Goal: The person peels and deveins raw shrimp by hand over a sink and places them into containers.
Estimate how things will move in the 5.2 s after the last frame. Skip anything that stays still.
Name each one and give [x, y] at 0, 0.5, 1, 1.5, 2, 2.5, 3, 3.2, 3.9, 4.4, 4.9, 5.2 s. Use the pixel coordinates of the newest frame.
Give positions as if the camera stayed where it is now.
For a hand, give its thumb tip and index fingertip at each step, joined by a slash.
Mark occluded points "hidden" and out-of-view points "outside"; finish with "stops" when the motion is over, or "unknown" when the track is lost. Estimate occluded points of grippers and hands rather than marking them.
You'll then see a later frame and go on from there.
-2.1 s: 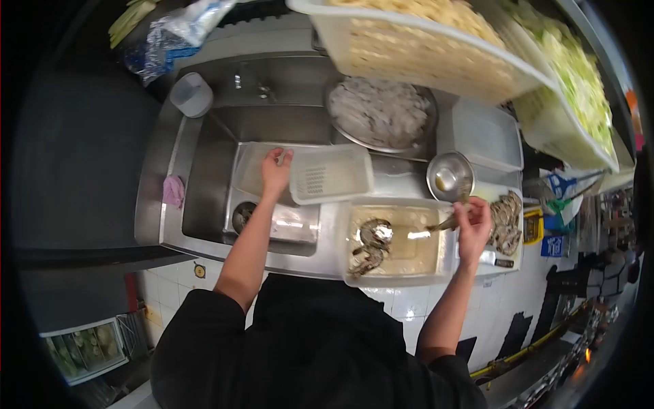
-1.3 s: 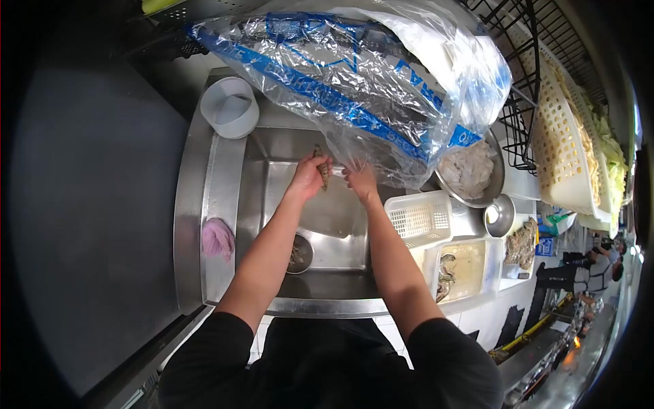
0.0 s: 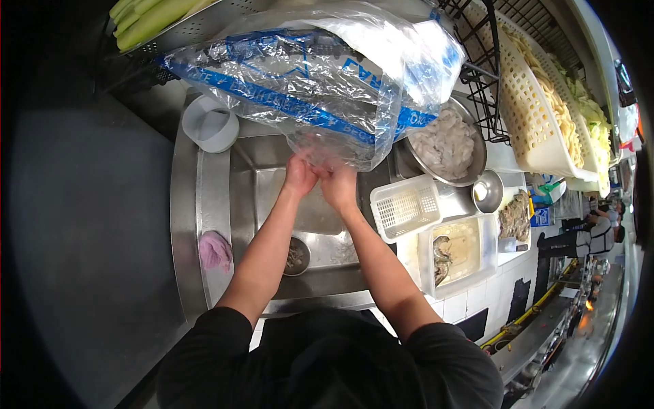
raw grey shrimp: [318, 170] [320, 174] [313, 187] [300, 176] [305, 178] [302, 174] [308, 179] [326, 185] [406, 218] stops
raw grey shrimp: hidden hidden hidden hidden hidden hidden hidden hidden hidden [497, 234] [517, 227] [385, 176]
left hand: [308, 148]/[317, 141] [304, 142]/[316, 136] [319, 180]/[327, 178] [309, 163]/[313, 166] [313, 162]/[315, 162] [312, 156]/[315, 157] [310, 168]/[316, 167] [324, 173]/[329, 172] [401, 219]/[399, 214] [409, 218]/[409, 211] [372, 199]/[369, 193] [320, 120]/[329, 125]
right hand: [320, 170]/[321, 167] [327, 161]/[330, 159] [331, 170]/[330, 159] [319, 165]/[316, 160] [323, 162]/[320, 158] [322, 161]/[319, 155] [328, 165]/[327, 158] [346, 181]/[344, 176] [420, 213]/[421, 211] [505, 226]/[506, 221] [517, 223]/[525, 222] [384, 184]/[395, 173]

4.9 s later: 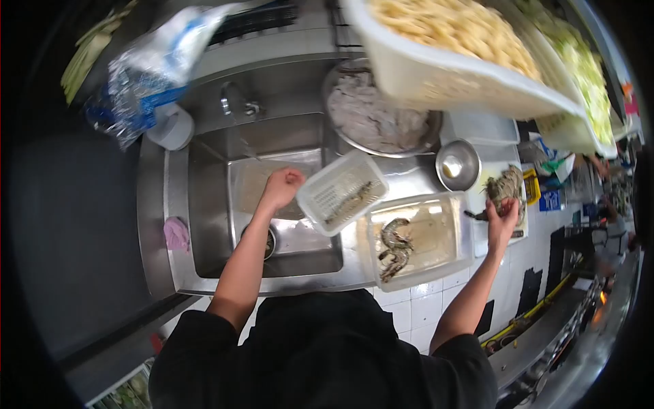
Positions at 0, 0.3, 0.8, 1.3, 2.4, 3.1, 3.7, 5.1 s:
raw grey shrimp: [490, 208] [284, 152] [236, 149] [239, 148] [241, 156] [240, 156] [232, 157] [235, 153]
left hand: [299, 179]/[298, 173] [238, 109]/[250, 112] [231, 134]/[238, 132] [238, 133]/[245, 125] [240, 134]/[248, 127] [237, 151]/[245, 148] [234, 144]/[238, 147] [238, 140]/[241, 142]
right hand: [490, 202]/[501, 200] [284, 160]/[293, 148] [241, 149]/[244, 140] [242, 143]/[243, 140] [243, 152]/[251, 153] [257, 143]/[259, 131] [247, 149]/[247, 141] [247, 145]/[246, 140]

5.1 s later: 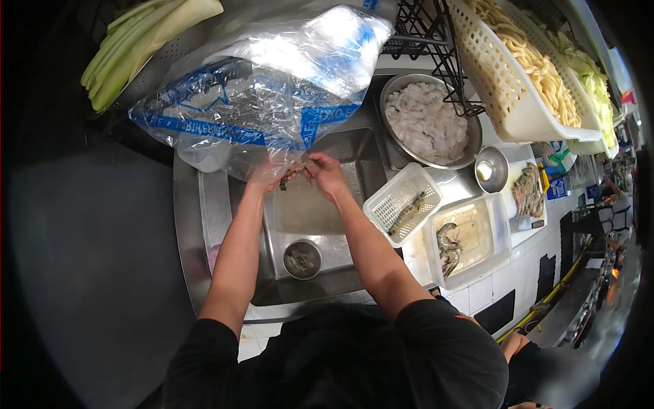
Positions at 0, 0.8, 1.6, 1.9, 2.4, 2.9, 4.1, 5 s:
raw grey shrimp: [294, 173] [295, 171] [339, 196] [406, 207] [413, 202] [417, 202] [401, 208] [401, 208]
raw grey shrimp: hidden hidden hidden hidden hidden [517, 195] [307, 177] [308, 170]
left hand: [297, 159]/[300, 161] [300, 159]/[304, 160] [333, 191]/[337, 188] [398, 211]/[398, 199] [412, 222]/[411, 200] [416, 218]/[425, 199] [297, 157]/[306, 158] [305, 151]/[310, 141]
right hand: [306, 163]/[305, 158] [313, 160]/[309, 154] [359, 190]/[364, 180] [418, 195]/[418, 190] [507, 209]/[506, 207] [519, 199]/[522, 195] [305, 172]/[305, 162] [304, 165]/[308, 159]

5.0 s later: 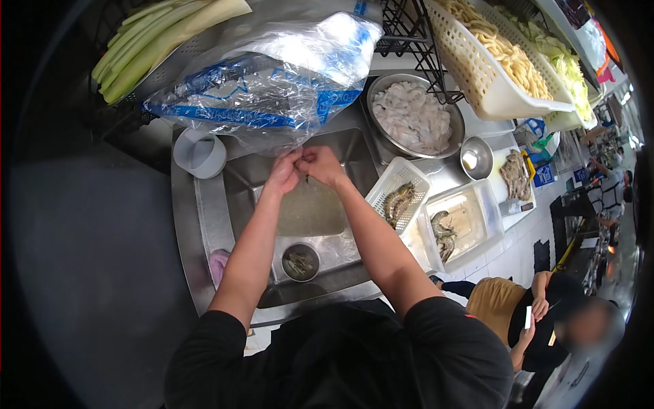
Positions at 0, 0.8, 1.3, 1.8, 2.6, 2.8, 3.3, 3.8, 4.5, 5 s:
raw grey shrimp: [304, 169] [304, 151] [304, 174] [301, 181] [288, 168] [289, 168] [291, 168] [288, 169] [299, 185] [404, 195]
left hand: [300, 151]/[304, 141] [299, 141]/[305, 139] [303, 157]/[305, 151] [300, 175]/[310, 172] [290, 163]/[296, 163] [290, 164]/[297, 164] [292, 159]/[298, 159] [290, 160]/[296, 160] [295, 173]/[303, 179] [387, 196]/[386, 187]
right hand: [301, 163]/[303, 158] [298, 149]/[300, 144] [309, 174]/[306, 158] [315, 178]/[308, 169] [304, 167]/[299, 161] [303, 164]/[300, 157] [303, 162]/[300, 156] [301, 162]/[299, 158] [310, 175]/[310, 167] [403, 187]/[400, 181]

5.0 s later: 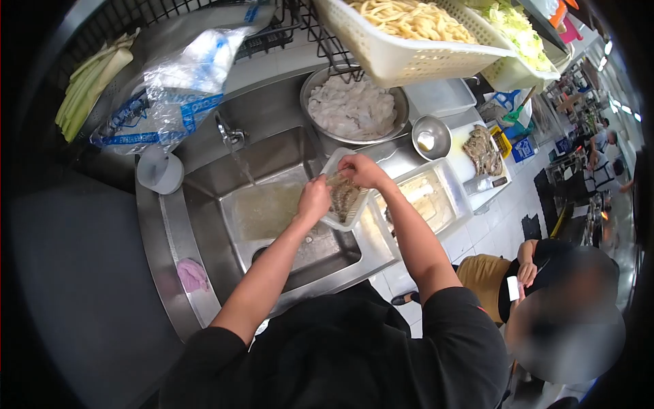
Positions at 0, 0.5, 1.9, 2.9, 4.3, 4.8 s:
raw grey shrimp: [335, 184] [351, 178] hidden [335, 184] stops
raw grey shrimp: hidden hidden [302, 166] [238, 171] [236, 165] [239, 175]
left hand: [327, 188]/[326, 179] [358, 197]/[354, 174] [235, 142]/[246, 147] [233, 155]/[235, 151] [228, 154]/[230, 151] [237, 164]/[244, 162]
right hand: [343, 177]/[340, 171] [456, 156]/[453, 152] [304, 174]/[310, 161] [245, 166]/[243, 163] [251, 167]/[253, 165] [259, 165]/[255, 155]

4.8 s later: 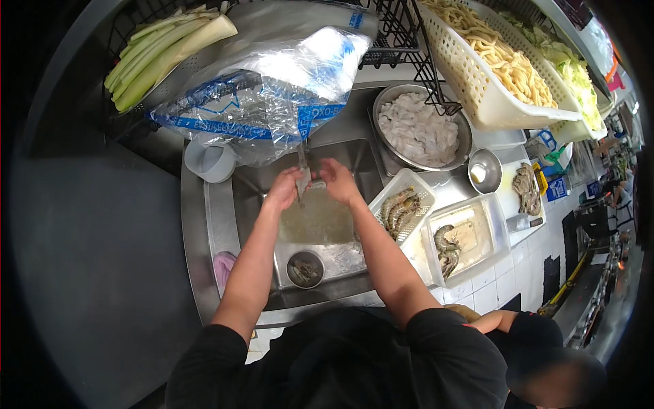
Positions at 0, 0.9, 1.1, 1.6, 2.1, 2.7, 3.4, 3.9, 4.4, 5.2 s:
white perforated plastic basket: [401, 207] [401, 207] [401, 207] [401, 207] [401, 207] [401, 207] [402, 209] [401, 208] [406, 205] [412, 196]
raw grey shrimp: [302, 180] [296, 184] [295, 182] [293, 179] [371, 197] [383, 196] [378, 206] [379, 193] stops
left hand: [302, 169]/[309, 167] [297, 173]/[302, 175] [300, 173]/[303, 176] [301, 169]/[305, 172] [377, 209]/[376, 188] [388, 212]/[390, 198] [390, 210]/[393, 196] [391, 210]/[395, 198] [402, 190]/[407, 184] [403, 171]/[396, 167]
right hand: [324, 173]/[321, 162] [311, 173]/[306, 166] [311, 173]/[307, 166] [312, 167]/[310, 162] [395, 192]/[395, 185] [403, 200]/[403, 185] [399, 203]/[399, 199] [420, 204]/[419, 196] [524, 204]/[523, 201] [536, 192]/[537, 186]

